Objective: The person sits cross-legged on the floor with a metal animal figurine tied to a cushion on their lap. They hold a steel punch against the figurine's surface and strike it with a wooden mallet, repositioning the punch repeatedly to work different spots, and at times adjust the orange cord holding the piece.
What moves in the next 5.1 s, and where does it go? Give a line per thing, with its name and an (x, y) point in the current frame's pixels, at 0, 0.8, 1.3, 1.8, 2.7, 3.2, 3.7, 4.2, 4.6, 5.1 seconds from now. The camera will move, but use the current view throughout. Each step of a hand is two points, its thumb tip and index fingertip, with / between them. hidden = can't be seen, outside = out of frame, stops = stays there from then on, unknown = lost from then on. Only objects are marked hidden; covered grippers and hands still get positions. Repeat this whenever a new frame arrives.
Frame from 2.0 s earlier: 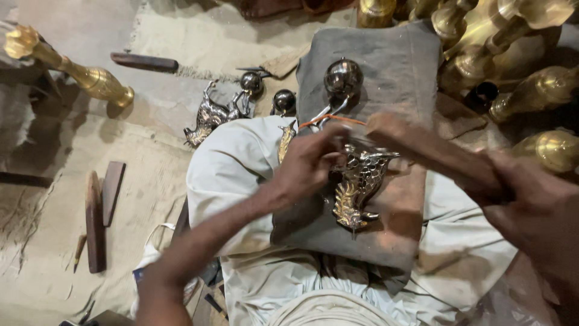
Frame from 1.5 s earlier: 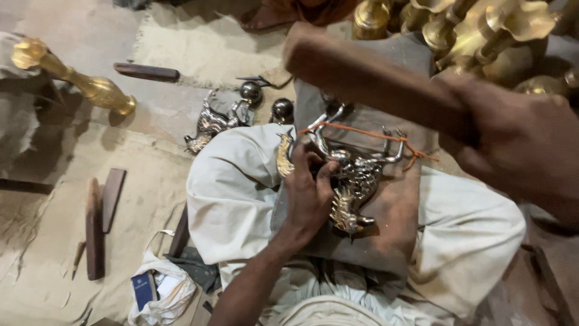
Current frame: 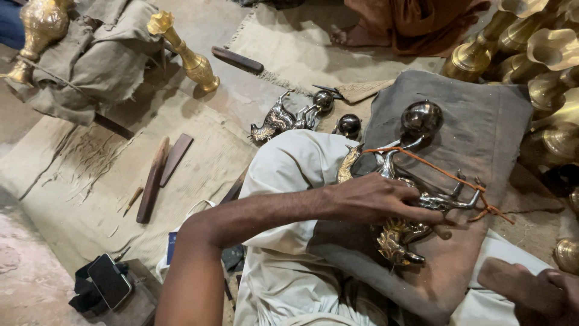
wooden mallet stick: (523, 285) (505, 273) outside (493, 267) (452, 146) (471, 186) (544, 263) (510, 269) (478, 280) (532, 305)
steel punch: (429, 226) (441, 204) (448, 232) (441, 223) (386, 190) (398, 195) (429, 204) (436, 219) (444, 216) (457, 233)
left hand: (391, 209)/(445, 218) (414, 204)/(461, 214) (423, 218)/(462, 231) (403, 205)/(461, 221) (400, 198)/(389, 182) (397, 198)/(409, 181) (396, 211)/(433, 195) (389, 217)/(440, 215) (411, 210)/(464, 220) (433, 222)/(462, 228)
right hand: (517, 253)/(539, 245) (493, 284)/(525, 291) (487, 298)/(515, 306) (499, 295)/(529, 297) (526, 188)/(532, 150) (557, 216)/(572, 185) (531, 275)/(575, 258) (519, 300)/(568, 288) (486, 305)/(524, 300) (510, 300)/(539, 302)

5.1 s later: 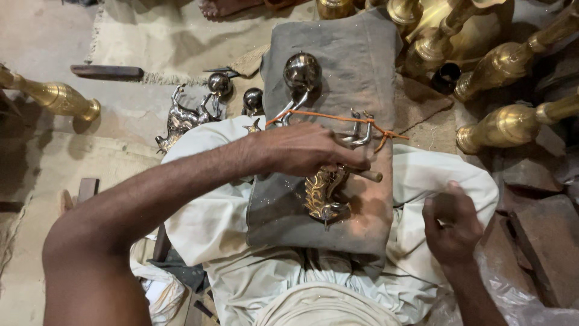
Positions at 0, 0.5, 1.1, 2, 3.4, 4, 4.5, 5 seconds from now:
wooden mallet stick: (443, 201) (430, 145) (372, 122) (348, 82) (423, 162) (443, 174) (437, 192) (461, 121)
steel punch: (361, 172) (346, 147) (313, 153) (300, 138) (339, 145) (349, 138) (361, 158) (348, 138)
left hand: (339, 170)/(363, 165) (321, 169)/(349, 142) (307, 160)/(312, 139) (306, 153)/(296, 118) (319, 162)/(346, 135) (328, 147)/(366, 131) (342, 161)/(383, 148) (323, 153)/(351, 128)
right hand: (428, 204)/(447, 197) (445, 173)/(462, 146) (439, 131)/(428, 95) (412, 85)/(408, 44) (454, 186)/(472, 161) (431, 203)/(460, 176) (443, 193)/(454, 194) (451, 153)/(464, 118)

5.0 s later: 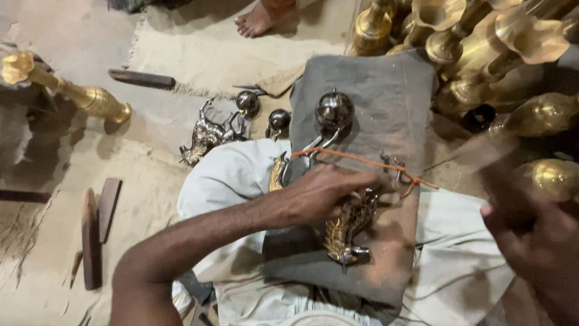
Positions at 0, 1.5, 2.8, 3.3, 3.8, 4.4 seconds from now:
wooden mallet stick: (499, 181) (387, 125) (481, 252) (495, 280) (489, 205) (420, 130)
steel punch: (378, 189) (339, 174) (398, 206) (399, 225) (392, 188) (349, 162)
left hand: (349, 199)/(382, 181) (341, 192)/(337, 169) (375, 204)/(415, 203) (375, 209)/(397, 218) (368, 192)/(400, 185) (351, 183)/(349, 152)
right hand: (484, 213)/(502, 179) (472, 141)/(456, 112) (444, 270)/(485, 264) (466, 265)/(479, 264) (472, 237)/(493, 203) (486, 162)/(464, 125)

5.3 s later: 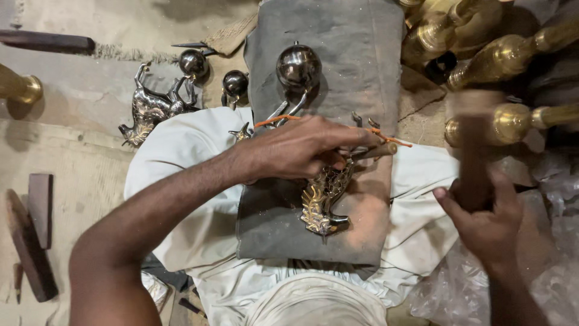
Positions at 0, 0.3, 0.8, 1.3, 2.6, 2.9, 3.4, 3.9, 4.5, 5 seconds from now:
wooden mallet stick: (475, 154) (482, 203) (429, 257) (451, 216) (443, 115) (442, 79) (397, 80) (411, 89) (460, 142) (429, 198)
steel punch: (371, 153) (379, 167) (369, 202) (376, 179) (371, 125) (347, 122) (323, 124) (355, 121) (381, 138) (384, 168)
left hand: (334, 164)/(381, 140) (340, 164)/(382, 157) (349, 187)/(368, 191) (351, 175)/(380, 172) (349, 151)/(369, 121) (330, 147)/(348, 116) (325, 149)/(322, 118) (345, 150)/(356, 115) (344, 151)/(377, 132) (351, 165)/(376, 158)
right hand: (438, 191)/(468, 167) (438, 214)/(463, 206) (401, 224)/(422, 223) (413, 218)/(444, 219) (428, 172)/(443, 140) (435, 147)/(446, 107) (449, 122)/(437, 67) (424, 155)/(438, 102) (416, 188)/(437, 165) (398, 221)/(416, 211)

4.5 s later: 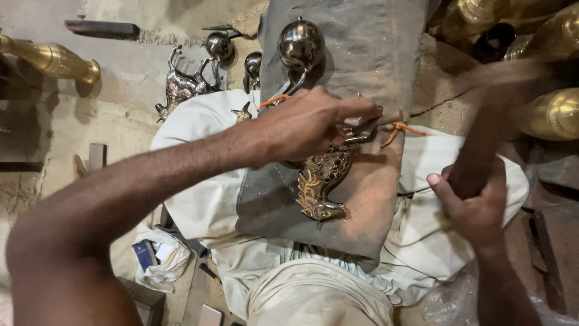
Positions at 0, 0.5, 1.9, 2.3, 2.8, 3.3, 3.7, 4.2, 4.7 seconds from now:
wooden mallet stick: (487, 131) (445, 194) (450, 176) (439, 144) (460, 42) (431, 23) (423, 48) (472, 97) (469, 176)
steel punch: (376, 121) (375, 154) (375, 133) (376, 125) (337, 88) (304, 92) (338, 93) (357, 103) (362, 139)
left hand: (336, 134)/(372, 114) (341, 150)/(367, 143) (340, 133)/(379, 126) (345, 128)/(369, 120) (318, 118)/(329, 93) (311, 122)/(300, 92) (325, 123)/(335, 85) (325, 125)/(349, 100) (331, 141)/(353, 129)
right hand: (428, 181)/(457, 157) (406, 215)/(428, 207) (418, 193)/(448, 177) (431, 174)/(448, 154) (467, 107)/(472, 53) (469, 67)/(447, 38) (437, 114)/(455, 50) (443, 154)/(473, 120) (419, 199)/(461, 173)

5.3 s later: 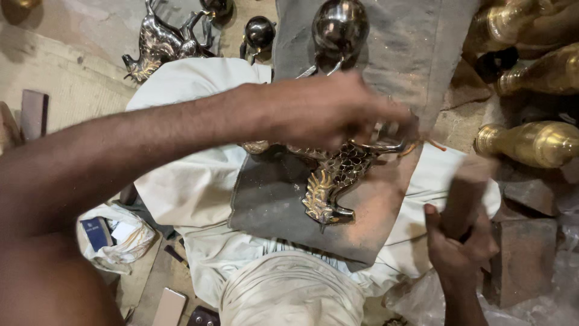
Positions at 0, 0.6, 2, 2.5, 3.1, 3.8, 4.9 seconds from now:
wooden mallet stick: (466, 197) (466, 159) (538, 38) (498, 104) (459, 192) (467, 278) (480, 187)
steel punch: (398, 134) (405, 132) (345, 87) (377, 103) (391, 151) (364, 191) (383, 91)
left hand: (367, 136)/(387, 136) (362, 139)/(404, 120) (345, 125)/(344, 77) (351, 131)/(375, 91) (356, 145)/(395, 145) (333, 161)/(355, 170) (349, 128)/(386, 101)
right hand: (430, 210)/(470, 203) (461, 183)/(487, 174) (526, 97)/(540, 36) (500, 160)/(539, 115) (432, 223)/(488, 218) (423, 231)/(463, 243) (424, 214)/(462, 210)

